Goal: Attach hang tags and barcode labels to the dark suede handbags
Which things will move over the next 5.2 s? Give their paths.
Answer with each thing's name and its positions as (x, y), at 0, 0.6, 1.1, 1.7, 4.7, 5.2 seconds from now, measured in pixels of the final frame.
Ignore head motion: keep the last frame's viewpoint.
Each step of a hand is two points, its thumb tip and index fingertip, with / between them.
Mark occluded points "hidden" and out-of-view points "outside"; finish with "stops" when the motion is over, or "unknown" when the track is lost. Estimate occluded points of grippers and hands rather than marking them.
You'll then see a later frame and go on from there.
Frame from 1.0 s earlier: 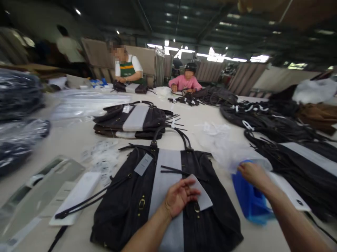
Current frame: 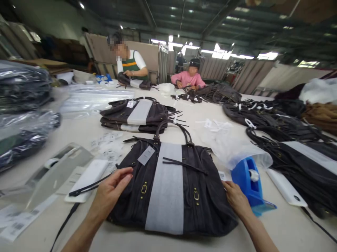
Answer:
left hand: (134, 176)/(135, 171) (167, 208)/(171, 199) (151, 198)/(155, 193) (204, 241)/(218, 241) unknown
right hand: (229, 190)/(221, 183) (230, 192)/(223, 185) (231, 195)/(223, 194) outside/(275, 244) unknown

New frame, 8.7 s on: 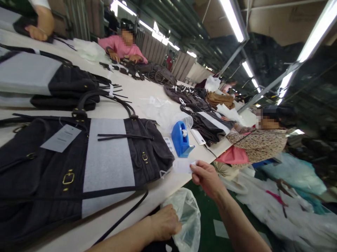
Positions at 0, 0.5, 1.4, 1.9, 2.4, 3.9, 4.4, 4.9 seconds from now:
white plastic bag: (184, 218) (179, 215) (173, 203) stops
white hang tag with clear sleeve: (182, 166) (161, 149) (157, 154) (151, 152) (150, 159) (123, 165) stops
left hand: (173, 231)/(173, 230) (172, 222)/(170, 227) (156, 156)/(154, 162) (150, 152)/(152, 153) (152, 155)/(150, 163) (114, 168)/(111, 165) (114, 169)/(113, 173) (117, 166)/(114, 171)
right hand: (193, 166)/(193, 171) (166, 150)/(168, 154) (163, 148)/(162, 152) (150, 154)/(148, 156) (159, 147)/(159, 152) (134, 162)/(136, 164) (172, 141)/(171, 141) (170, 143)/(173, 143)

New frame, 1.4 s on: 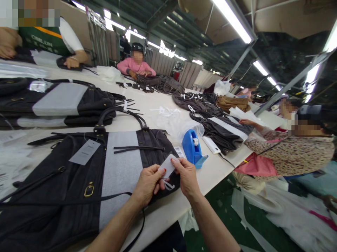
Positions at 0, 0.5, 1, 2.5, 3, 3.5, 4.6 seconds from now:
sheet of barcode labels: (179, 152) (179, 152) (179, 152) (179, 152) (179, 152) (180, 150) (171, 173)
white hang tag with clear sleeve: (168, 167) (162, 165) (162, 172) (136, 178) stops
left hand: (167, 169)/(166, 175) (161, 165)/(163, 166) (163, 168)/(162, 176) (127, 181)/(125, 177) (128, 182)/(127, 185) (131, 179)/(127, 183) (175, 171)/(171, 170)
right hand: (173, 160)/(173, 165) (161, 166)/(160, 168) (170, 160)/(169, 165) (146, 174)/(148, 177) (182, 151)/(182, 151) (181, 153)/(184, 152) (196, 200)/(198, 203)

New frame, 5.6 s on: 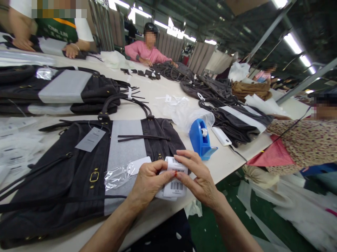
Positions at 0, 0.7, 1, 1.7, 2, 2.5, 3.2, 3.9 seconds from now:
sheet of barcode labels: (175, 178) (172, 183) (173, 183) (181, 167) (200, 151) (190, 143) stops
single barcode sticker: hidden hidden hidden hidden hidden hidden (187, 186) (176, 197)
left hand: (177, 172)/(175, 173) (175, 171)/(173, 177) (178, 172)/(173, 180) (183, 165)/(177, 153) (187, 157)/(178, 142) (171, 162)/(166, 152) (182, 171)/(181, 183) (181, 183)/(180, 187)
right hand: (179, 175)/(175, 157) (179, 174)/(172, 172) (183, 172)/(176, 171) (195, 191)/(187, 178) (212, 164)/(207, 154) (193, 145)/(192, 141) (184, 189)/(193, 169) (178, 208)/(180, 170)

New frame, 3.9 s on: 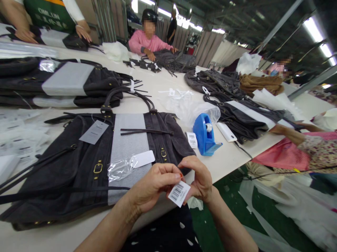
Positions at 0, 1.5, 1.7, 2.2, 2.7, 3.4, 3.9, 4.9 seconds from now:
single barcode sticker: (179, 193) (143, 158) (143, 159) (141, 160) (142, 160) (142, 160) (144, 160) (140, 164)
left hand: (184, 179)/(182, 183) (132, 172)/(131, 155) (137, 169)/(135, 154) (135, 169)/(136, 157) (135, 169)/(136, 157) (135, 168)/(141, 160) (135, 168)/(140, 160) (137, 169)/(133, 149)
right hand: (180, 203)/(183, 165) (146, 154)/(151, 156) (145, 155)/(150, 155) (144, 157)/(148, 157) (145, 158)/(148, 158) (146, 158)/(148, 159) (148, 155)/(152, 155) (140, 157)/(147, 156)

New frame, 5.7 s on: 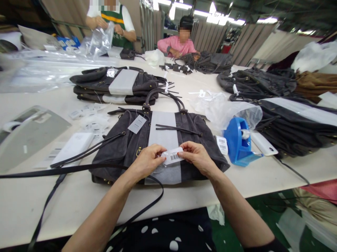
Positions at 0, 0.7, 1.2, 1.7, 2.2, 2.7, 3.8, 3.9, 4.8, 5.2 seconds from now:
white hang tag with clear sleeve: (172, 155) (176, 157) (180, 151) (176, 155) (179, 148) (174, 151) (160, 159) (161, 162) (130, 172) (161, 142)
single barcode sticker: (175, 156) (178, 158) (179, 157) (181, 155) (180, 150) (178, 153) (163, 161) (164, 162) hidden hidden
left hand: (164, 159)/(169, 154) (167, 160)/(170, 157) (177, 153)/(177, 154) (169, 148)/(167, 142) (174, 149)/(172, 149) (175, 150)/(175, 154) (157, 136)/(159, 143) (163, 141)/(164, 148) (121, 133)/(118, 135) (68, 61)/(67, 60)
right hand: (178, 153)/(180, 151) (179, 154)/(180, 152) (178, 157)/(179, 150) (184, 154)/(184, 154) (185, 153)/(186, 152) (180, 156)/(175, 157) (186, 158)/(189, 147) (171, 158)/(171, 145) (122, 147)/(125, 149) (149, 119)/(152, 125)

